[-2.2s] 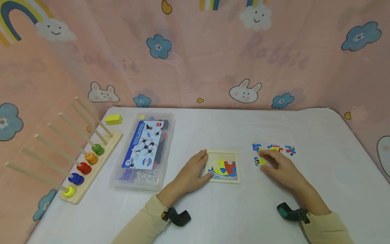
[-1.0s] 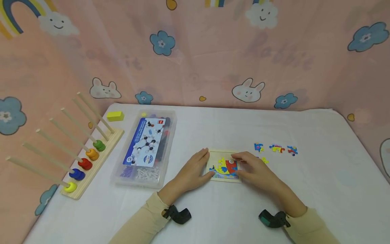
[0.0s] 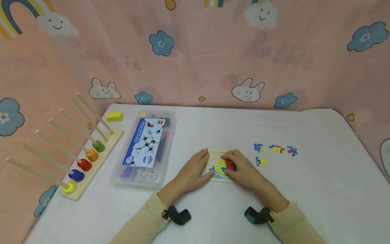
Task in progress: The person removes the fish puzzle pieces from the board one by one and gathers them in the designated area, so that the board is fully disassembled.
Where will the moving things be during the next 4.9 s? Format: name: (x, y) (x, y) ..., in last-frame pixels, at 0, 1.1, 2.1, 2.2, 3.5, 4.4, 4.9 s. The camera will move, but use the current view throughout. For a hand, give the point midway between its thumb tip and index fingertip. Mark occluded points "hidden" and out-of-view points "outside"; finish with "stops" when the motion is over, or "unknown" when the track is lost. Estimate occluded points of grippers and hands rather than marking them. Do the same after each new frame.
yellow puzzle piece with blue corner: (222, 165) (222, 165) (239, 160) (243, 160) (279, 163) stops
right hand: (228, 164) (228, 162) (245, 158) (249, 157) (284, 160) stops

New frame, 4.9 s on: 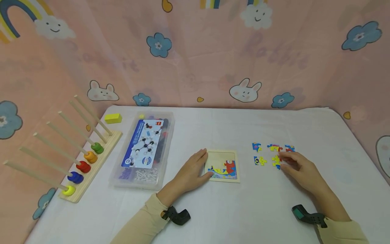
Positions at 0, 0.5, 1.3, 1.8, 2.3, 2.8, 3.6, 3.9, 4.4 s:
right hand: (283, 159) (279, 158) (252, 163) (235, 163) stops

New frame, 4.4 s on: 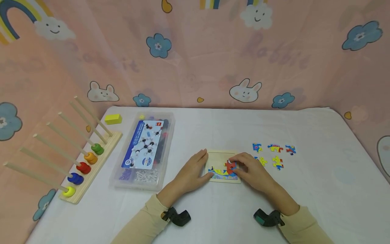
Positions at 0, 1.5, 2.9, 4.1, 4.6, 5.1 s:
red puzzle piece: (230, 167) (288, 164) (293, 164) stops
right hand: (235, 164) (293, 163) (299, 163) (246, 169) (223, 168) (219, 170)

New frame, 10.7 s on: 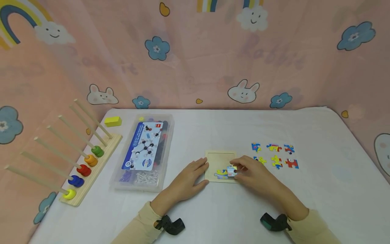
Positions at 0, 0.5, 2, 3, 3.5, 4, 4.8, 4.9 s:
blue corner puzzle piece with crab: (232, 171) (257, 176) (262, 176) stops
right hand: (237, 169) (262, 174) (265, 173) (240, 175) (225, 171) (222, 175) stops

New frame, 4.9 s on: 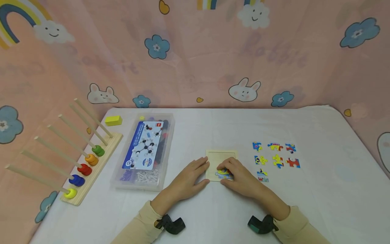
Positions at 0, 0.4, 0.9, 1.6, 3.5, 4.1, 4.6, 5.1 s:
blue and yellow edge puzzle piece: (222, 174) (222, 173) (222, 173) (227, 170) (282, 177) stops
right hand: (224, 175) (225, 173) (225, 173) (230, 169) (283, 177) (285, 173) (284, 172) (263, 172)

